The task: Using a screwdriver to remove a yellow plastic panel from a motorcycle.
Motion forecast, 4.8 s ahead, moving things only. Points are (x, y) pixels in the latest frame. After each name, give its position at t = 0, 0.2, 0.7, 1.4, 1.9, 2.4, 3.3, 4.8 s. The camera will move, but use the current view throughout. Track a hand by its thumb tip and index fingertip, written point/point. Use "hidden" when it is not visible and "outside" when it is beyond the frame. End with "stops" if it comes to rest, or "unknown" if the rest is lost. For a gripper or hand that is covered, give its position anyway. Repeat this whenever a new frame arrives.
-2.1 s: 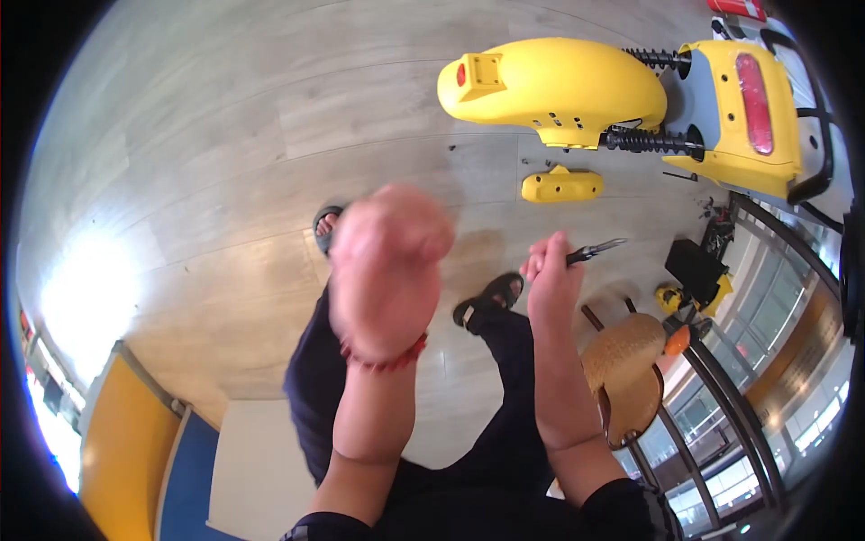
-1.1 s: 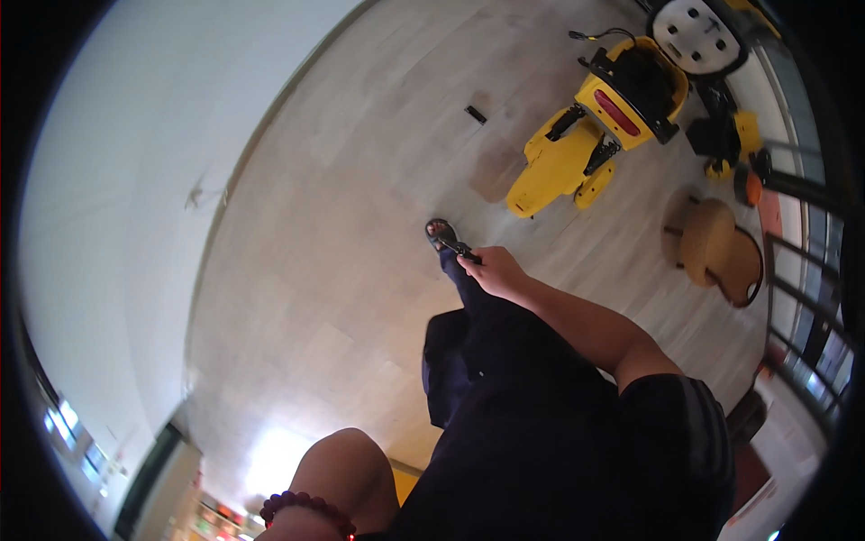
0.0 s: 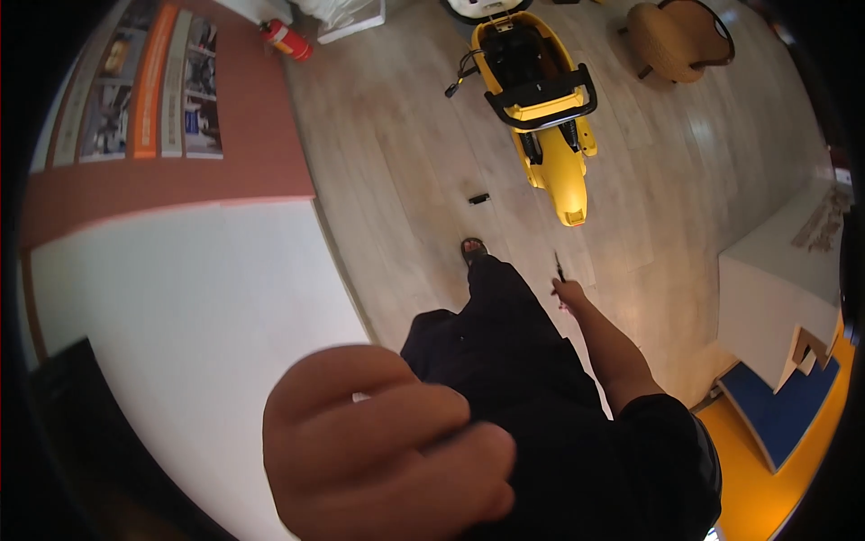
black-handled screwdriver with socket end: (560, 270) (507, 262) (450, 246) (382, 243) (295, 193) (473, 212) (505, 183) (528, 183)
left hand: (528, 460)/(531, 432) (443, 218)/(457, 203) (361, 208)/(353, 201) (305, 132)/(303, 134) (301, 81)/(300, 82) (459, 165)/(458, 166) (518, 178)/(513, 182) (535, 180)/(535, 184)
right hand: (558, 282)/(559, 298) (502, 267)/(513, 282) (440, 258)/(453, 268) (370, 244)/(370, 258) (287, 194)/(280, 207) (460, 210)/(457, 211) (496, 186)/(496, 179) (518, 184)/(516, 176)

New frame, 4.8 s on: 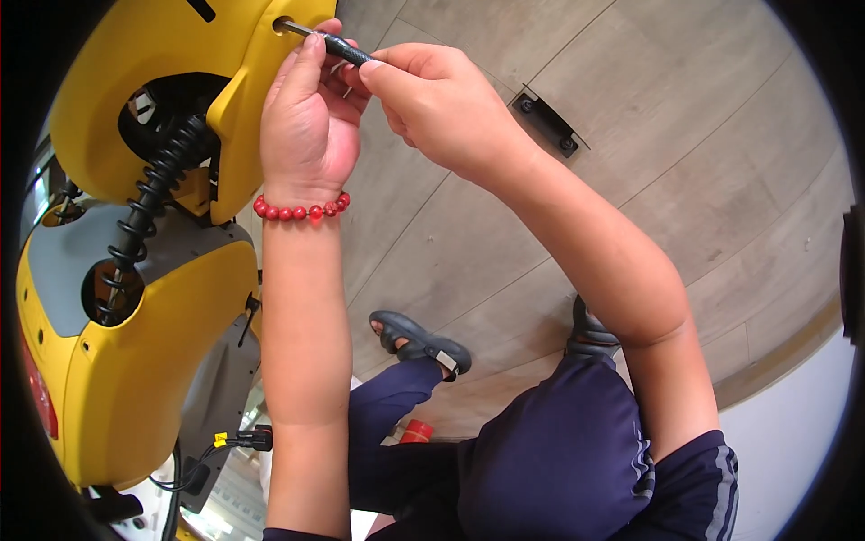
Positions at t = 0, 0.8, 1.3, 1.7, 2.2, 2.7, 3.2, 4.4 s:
black-handled screwdriver with socket end: (343, 50) (344, 54) (339, 53) (340, 57) (347, 46) (359, 55) (380, 52) (388, 44)
left hand: (308, 40)/(335, 26) (298, 47)/(328, 28) (291, 50)/(321, 29) (289, 50)/(316, 30) (305, 33)/(325, 24) (297, 28)/(325, 15) (316, 24)/(342, 6) (335, 35)/(347, 8)
right hand: (370, 76)/(362, 99) (371, 74)/(371, 96) (361, 80)/(362, 105) (358, 86)/(369, 109) (363, 78)/(368, 76) (385, 60)/(369, 105) (434, 32)/(396, 83) (404, 74)/(405, 69)

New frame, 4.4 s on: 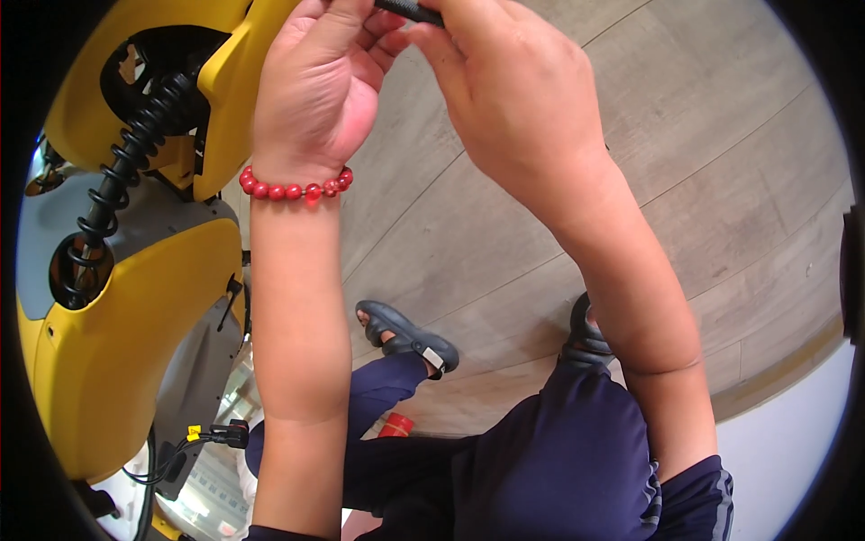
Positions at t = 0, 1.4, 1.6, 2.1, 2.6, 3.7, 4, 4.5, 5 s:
black-handled screwdriver with socket end: (406, 8) (392, 21) (389, 26) (393, 18) (399, 21) (397, 16) (395, 21) (391, 30) (399, 26)
left hand: outside outside (363, 4)/outside (366, 5)/outside (366, 0)/outside outside (353, 1)/outside stops
right hand: (422, 37)/(422, 36) (427, 90)/outside (461, 44)/(439, 56) (476, 36)/(424, 39) (495, 31)/(443, 49) (445, 57)/(435, 31) (473, 20)/(441, 31) (460, 33)/(433, 39) (476, 25)/(442, 26)

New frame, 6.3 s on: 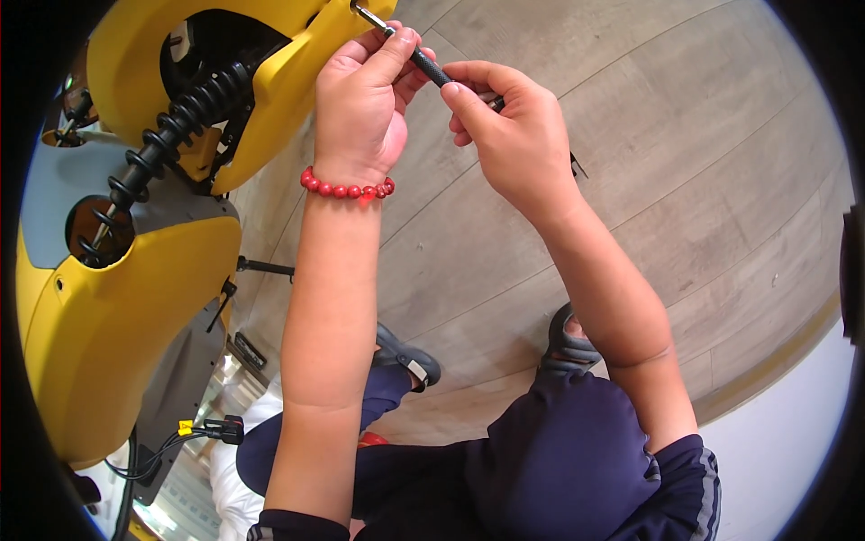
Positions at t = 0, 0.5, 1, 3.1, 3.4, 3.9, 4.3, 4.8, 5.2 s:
black-handled screwdriver with socket end: (426, 65) (425, 55) (447, 57) (432, 56) (430, 59) (438, 47) (440, 43) (424, 63) (442, 61)
left hand: (398, 31)/(402, 28) (394, 27)/(403, 18) (406, 28)/(415, 19) (264, 97)/(247, 107) (264, 96)/(250, 106) (285, 107)/(265, 110) (393, 22)/(406, 40) (377, 31)/(397, 31) (390, 17)/(408, 5)
right hand: (448, 87)/(444, 79) (463, 60)/(440, 68) (462, 74)/(463, 51) (457, 77)/(440, 76) (456, 82)/(441, 78) (466, 70)/(464, 38) (459, 100)/(467, 36) (459, 80)/(427, 112) (497, 60)/(451, 78)

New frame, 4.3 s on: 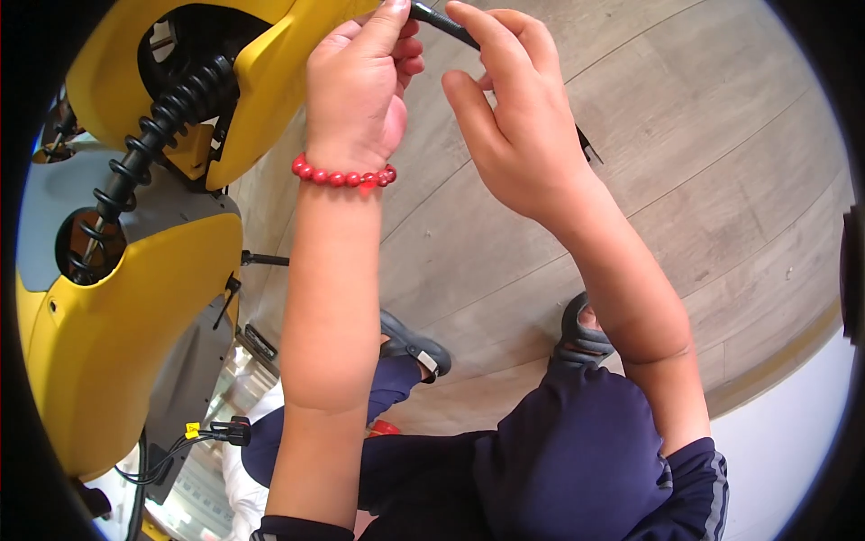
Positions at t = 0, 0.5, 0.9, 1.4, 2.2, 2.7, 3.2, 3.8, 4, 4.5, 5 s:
black-handled screwdriver with socket end: (438, 22) (422, 43) (441, 40) (444, 41) (451, 41) (434, 46) (436, 39) (445, 33) (439, 30) (449, 26) (487, 29)
left hand: (385, 1)/(400, 20) (369, 13)/(391, 12) outside outside outside (393, 8)/outside (395, 9)/outside (394, 8)/outside outside outside outside
right hand: (461, 81)/(467, 13) (460, 60)/(427, 95) (501, 37)/(451, 58) (507, 45)/(473, 45) (504, 43)/(479, 36) (497, 53)/(456, 59) (504, 53)/(486, 30) (535, 36)/(482, 41) (482, 60)/(458, 66) (492, 61)/(482, 52) (534, 65)/(514, 58)

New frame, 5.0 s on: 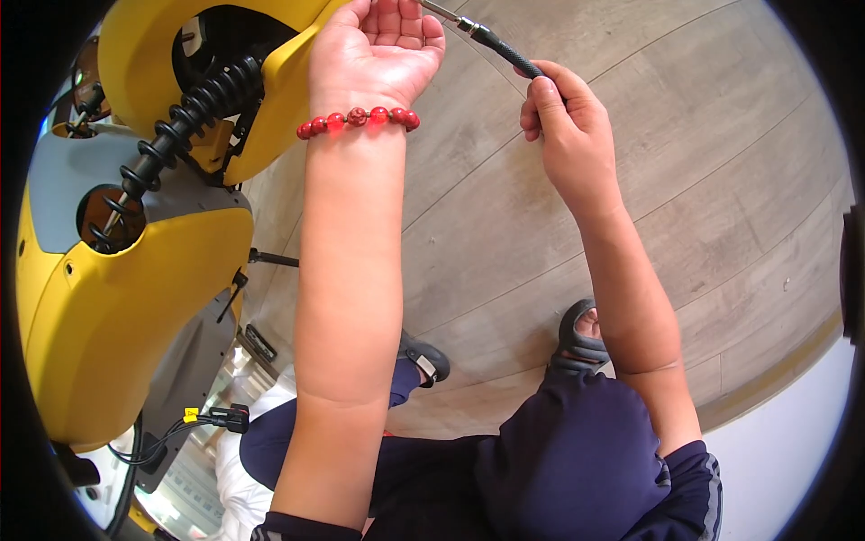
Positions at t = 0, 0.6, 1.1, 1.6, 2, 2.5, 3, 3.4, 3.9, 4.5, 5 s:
black-handled screwdriver with socket end: (495, 45) (545, 25) (512, 17) (481, 16) (456, 16) (425, 18) (427, 4) (416, 9) (412, 8) (428, 58) (391, 97)
left hand: (361, 4)/outside (373, 6)/(381, 12) (363, 9)/(378, 9) (369, 11)/outside (313, 121)/(313, 104) (293, 97)/(268, 94) (288, 99)/(266, 97) (285, 100)/(263, 97) (281, 102)/(261, 99) (283, 105)/(262, 93) (270, 107)/(252, 93)
right hand: (536, 79)/(518, 72) (573, 59)/(541, 51) (513, 27)/(490, 17) outside outside (384, 3)/(381, 3) outside (381, 1)/(375, 4) outside (415, 85)/(413, 88) (400, 119)/(415, 144)

